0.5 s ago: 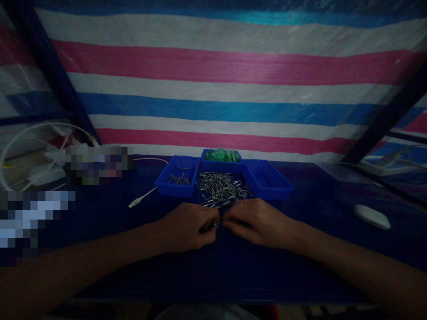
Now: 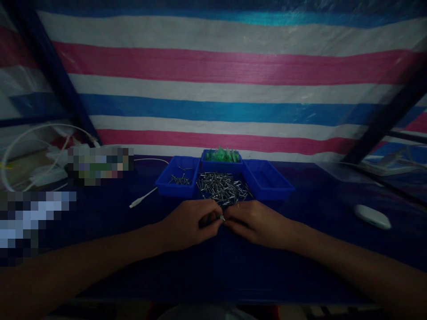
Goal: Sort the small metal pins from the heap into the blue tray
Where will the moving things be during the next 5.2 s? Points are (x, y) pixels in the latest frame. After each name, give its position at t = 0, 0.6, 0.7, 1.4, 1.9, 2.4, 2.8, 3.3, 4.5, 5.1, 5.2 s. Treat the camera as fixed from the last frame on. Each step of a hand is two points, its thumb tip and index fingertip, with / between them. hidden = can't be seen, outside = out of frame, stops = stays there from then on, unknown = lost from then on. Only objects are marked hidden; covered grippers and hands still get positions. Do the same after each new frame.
small metal pin: (222, 219) (226, 226) (225, 227) (221, 216) (220, 213) (220, 211) (220, 212) (222, 219) (221, 215) stops
left hand: (219, 223)/(219, 222) (223, 232)/(226, 226) (224, 234)/(224, 227) (215, 216)/(217, 214) (213, 217)/(215, 215) (214, 215)/(213, 213) (215, 215)/(214, 213) (221, 223)/(219, 220) (217, 219)/(214, 216) (215, 218)/(212, 220) (214, 218)/(210, 220)
right hand: (227, 224)/(228, 228) (228, 226)/(229, 230) (228, 227)/(228, 230) (226, 225)/(229, 227) (227, 218)/(228, 220) stops

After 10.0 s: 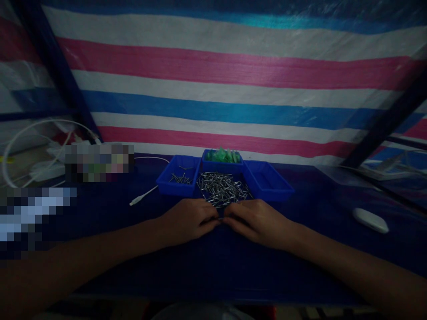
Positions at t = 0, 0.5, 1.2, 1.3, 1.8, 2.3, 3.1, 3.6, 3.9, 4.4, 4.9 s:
small metal pin: (221, 219) (224, 218) (217, 207) hidden hidden hidden hidden hidden hidden hidden hidden
left hand: (218, 223)/(214, 223) (221, 222)/(218, 223) (212, 211)/(207, 213) (202, 191)/(196, 195) (180, 171)/(170, 173) (194, 204)/(192, 205) (196, 200)/(206, 186) (198, 199)/(203, 187) (199, 200)/(202, 191) (197, 200)/(197, 199) (198, 198)/(197, 199)
right hand: (227, 221)/(228, 222) (228, 222)/(229, 223) (229, 219)/(224, 207) (229, 219)/(223, 207) (232, 222)/(232, 218) stops

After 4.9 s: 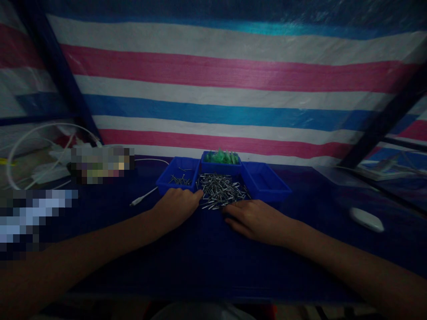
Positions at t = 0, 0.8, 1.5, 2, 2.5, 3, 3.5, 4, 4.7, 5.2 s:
left hand: (196, 199)/(196, 200) (215, 222)/(217, 222) (214, 218)/(212, 218) (214, 223)/(210, 224) (219, 225)/(224, 217) (218, 225)/(219, 220) (217, 221)/(214, 220) (216, 223)/(214, 222) (215, 227)/(212, 227) (213, 213)/(214, 211)

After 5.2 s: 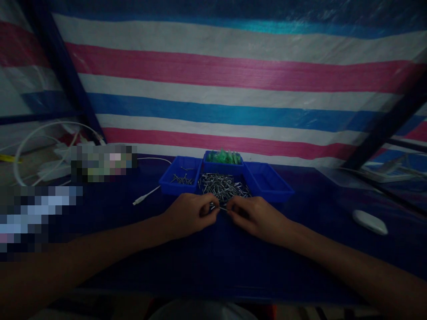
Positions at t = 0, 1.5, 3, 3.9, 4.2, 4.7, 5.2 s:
left hand: (215, 213)/(217, 211) (194, 200)/(207, 193) (214, 217)/(216, 214) (222, 224)/(222, 219) (223, 223)/(223, 220) (216, 215)/(218, 212) (213, 215)/(215, 212)
right hand: (230, 215)/(228, 215) (231, 220)/(229, 218) (226, 216)/(224, 218) (226, 221)/(225, 226) (226, 223)/(224, 228) (226, 217)/(225, 220) (228, 217)/(224, 217)

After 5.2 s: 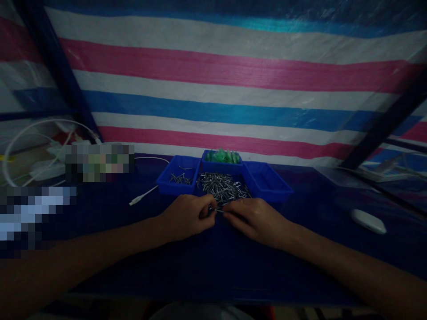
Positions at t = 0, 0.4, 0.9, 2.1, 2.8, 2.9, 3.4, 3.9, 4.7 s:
left hand: (212, 215)/(214, 212) (220, 224)/(226, 216) (214, 220)/(214, 218) (198, 204)/(202, 201) (202, 202)/(208, 193) (202, 202)/(206, 196) (203, 203)/(206, 198) (203, 203)/(202, 206) (218, 221)/(222, 223)
right hand: (227, 217)/(223, 217) (226, 220)/(228, 226) (226, 217)/(222, 218) (231, 214)/(229, 210) (231, 214)/(229, 212) (232, 215)/(229, 211) (231, 215)/(228, 211) (232, 215)/(230, 212) (228, 221)/(226, 221)

